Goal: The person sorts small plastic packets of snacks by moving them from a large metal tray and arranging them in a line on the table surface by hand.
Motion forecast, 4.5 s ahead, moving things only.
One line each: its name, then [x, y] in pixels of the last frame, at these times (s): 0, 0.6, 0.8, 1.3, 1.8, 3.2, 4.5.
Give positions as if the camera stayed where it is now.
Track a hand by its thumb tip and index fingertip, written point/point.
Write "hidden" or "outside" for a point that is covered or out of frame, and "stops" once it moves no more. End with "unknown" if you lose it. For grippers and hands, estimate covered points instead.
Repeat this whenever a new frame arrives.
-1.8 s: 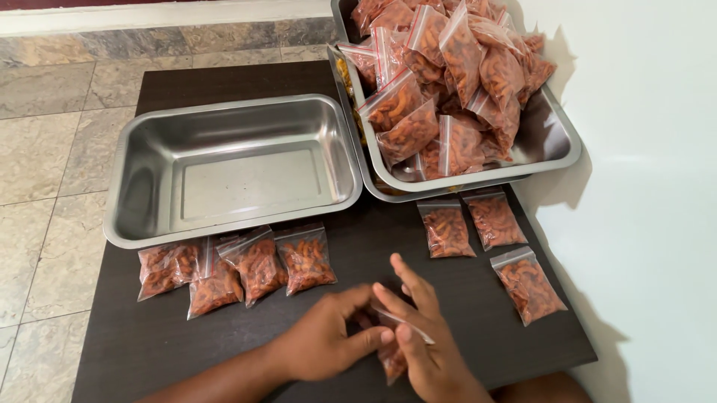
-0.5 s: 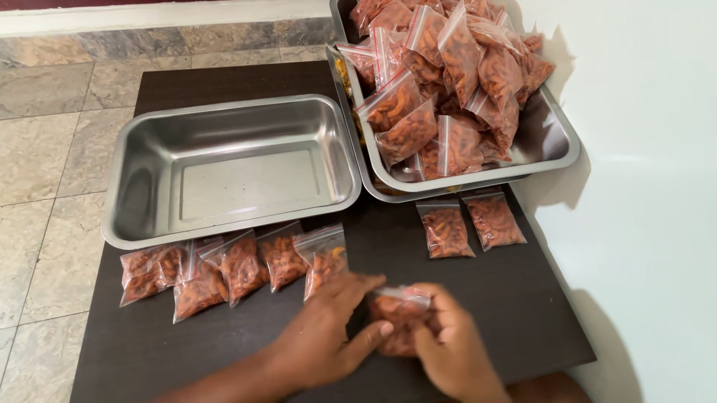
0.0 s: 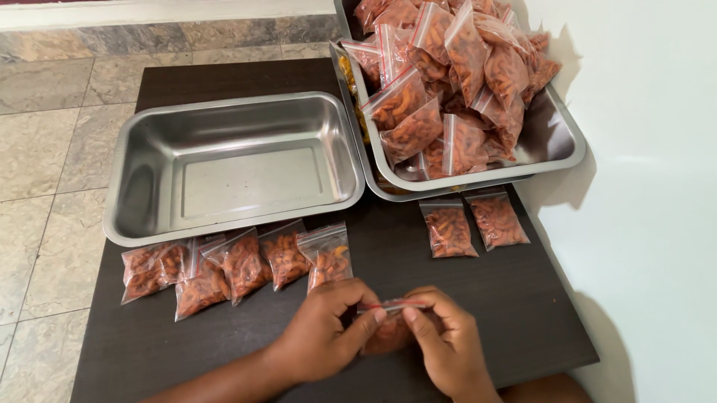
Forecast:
small clear packet of orange snacks: [390, 327] [403, 340] [399, 318] [398, 299] [383, 250] [379, 238] [379, 238]
small clear packet of orange snacks: [448, 229] [448, 229] [448, 229] [448, 229] [448, 229] [387, 353] [405, 321]
left hand: [383, 312]/[377, 318] [386, 316]/[383, 299] [384, 308]/[377, 320] [376, 300]/[364, 289] [392, 338]/[365, 344] [388, 323]/[372, 329] [384, 317]/[381, 331]
right hand: [408, 309]/[399, 308] [403, 318]/[397, 322] [428, 301]/[424, 299] [406, 322]/[427, 267] [398, 325]/[400, 274] [402, 319]/[401, 325] [397, 349]/[406, 286]

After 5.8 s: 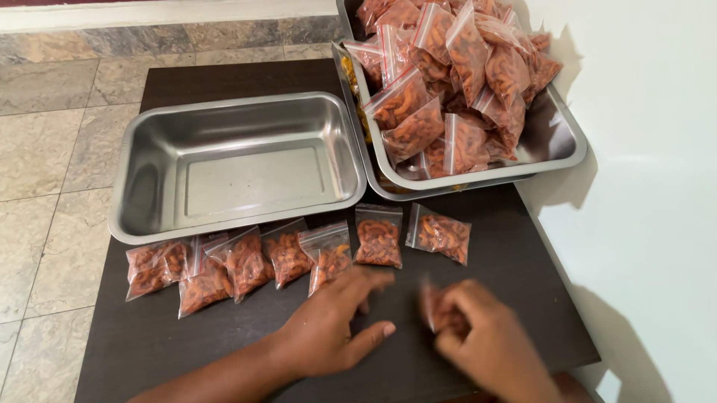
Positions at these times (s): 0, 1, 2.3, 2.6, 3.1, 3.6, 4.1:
small clear packet of orange snacks: [444, 309] [412, 303] [386, 328] [408, 344] [396, 306] [406, 305] [463, 310]
left hand: [390, 330]/[391, 285] [379, 304]/[367, 315] [382, 318]/[398, 311] [389, 325]/[385, 309] [377, 301]/[373, 313] [370, 311]/[375, 311] outside/[405, 399]
right hand: [446, 330]/[440, 317] [432, 296]/[436, 291] [397, 341]/[398, 303] [403, 325]/[402, 321] [446, 307]/[450, 276] [417, 324]/[430, 275] [493, 310]/[498, 289]

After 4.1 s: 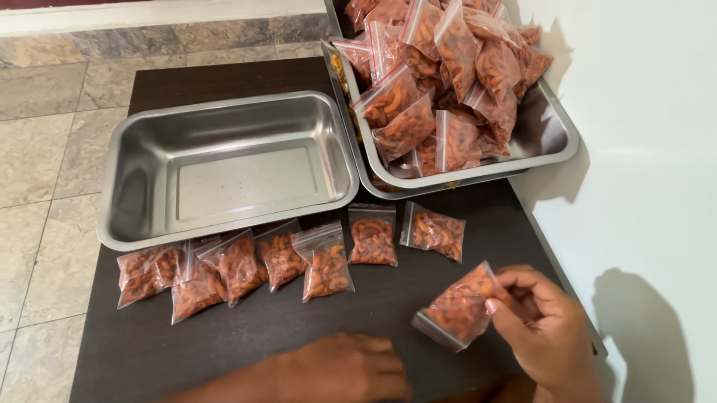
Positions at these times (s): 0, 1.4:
left hand: outside/[403, 399] outside/[430, 380]
right hand: [489, 307]/[495, 286] [442, 253]/[459, 230]

